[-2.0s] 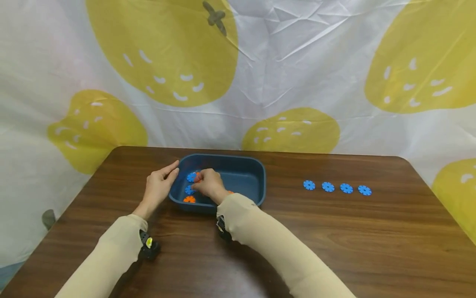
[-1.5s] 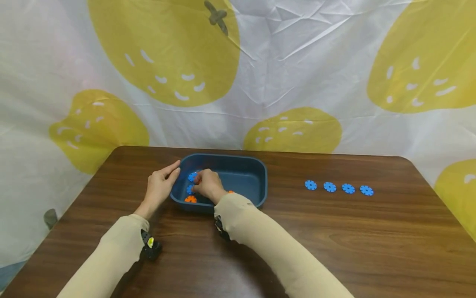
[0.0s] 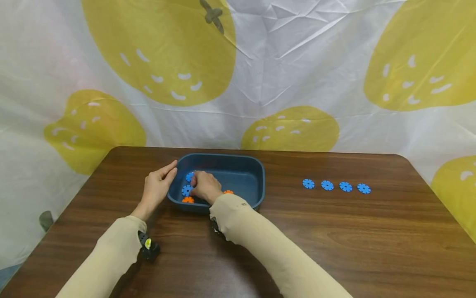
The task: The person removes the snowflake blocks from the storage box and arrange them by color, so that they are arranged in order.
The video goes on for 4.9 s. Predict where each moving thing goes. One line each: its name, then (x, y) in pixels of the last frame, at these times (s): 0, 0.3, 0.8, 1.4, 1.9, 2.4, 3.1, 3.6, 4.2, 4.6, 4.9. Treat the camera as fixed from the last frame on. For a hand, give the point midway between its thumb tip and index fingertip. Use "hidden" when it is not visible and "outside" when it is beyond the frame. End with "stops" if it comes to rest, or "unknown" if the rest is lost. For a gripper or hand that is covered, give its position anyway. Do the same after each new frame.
blue snowflake block: (187, 190) (185, 191) (185, 186) (203, 177) (223, 170) (268, 165) (340, 169) (381, 184) (382, 190) stops
right hand: (198, 188) (196, 188) (197, 184) (212, 176) (232, 169) (274, 164) (342, 170) (379, 184) (381, 192) stops

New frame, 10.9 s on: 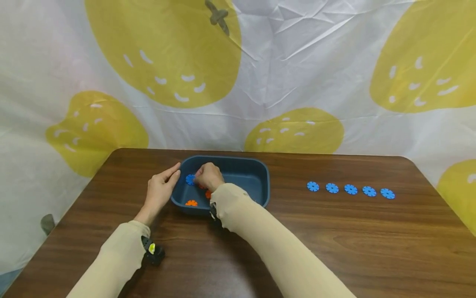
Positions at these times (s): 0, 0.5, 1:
blue snowflake block: (190, 179) (197, 173) (230, 162)
right hand: (201, 179) (206, 174) (235, 163)

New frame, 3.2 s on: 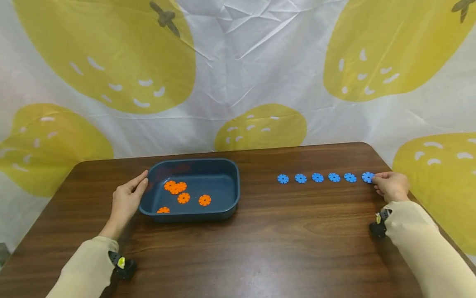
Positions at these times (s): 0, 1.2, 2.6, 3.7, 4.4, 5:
right hand: (364, 178) (366, 180) (244, 164) (207, 194) (209, 198) (209, 198)

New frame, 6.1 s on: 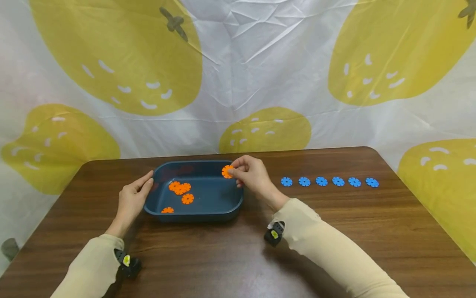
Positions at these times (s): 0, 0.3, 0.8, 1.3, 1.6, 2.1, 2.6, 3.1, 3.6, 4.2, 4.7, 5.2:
orange snowflake block: (228, 171) (266, 175) (290, 195) stops
right hand: (234, 169) (269, 172) (292, 190) (293, 192) (292, 192) (292, 193) (290, 189) (228, 178) (180, 197) (175, 205) stops

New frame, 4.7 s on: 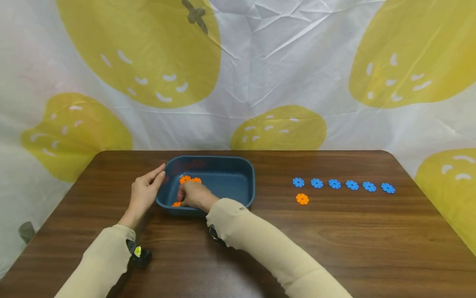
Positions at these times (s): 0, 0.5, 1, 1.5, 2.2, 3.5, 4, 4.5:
orange snowflake block: (177, 204) (177, 204) (177, 203) (186, 190) (240, 174) (323, 199) stops
right hand: (186, 201) (187, 201) (187, 200) (195, 185) (248, 172) (325, 195) stops

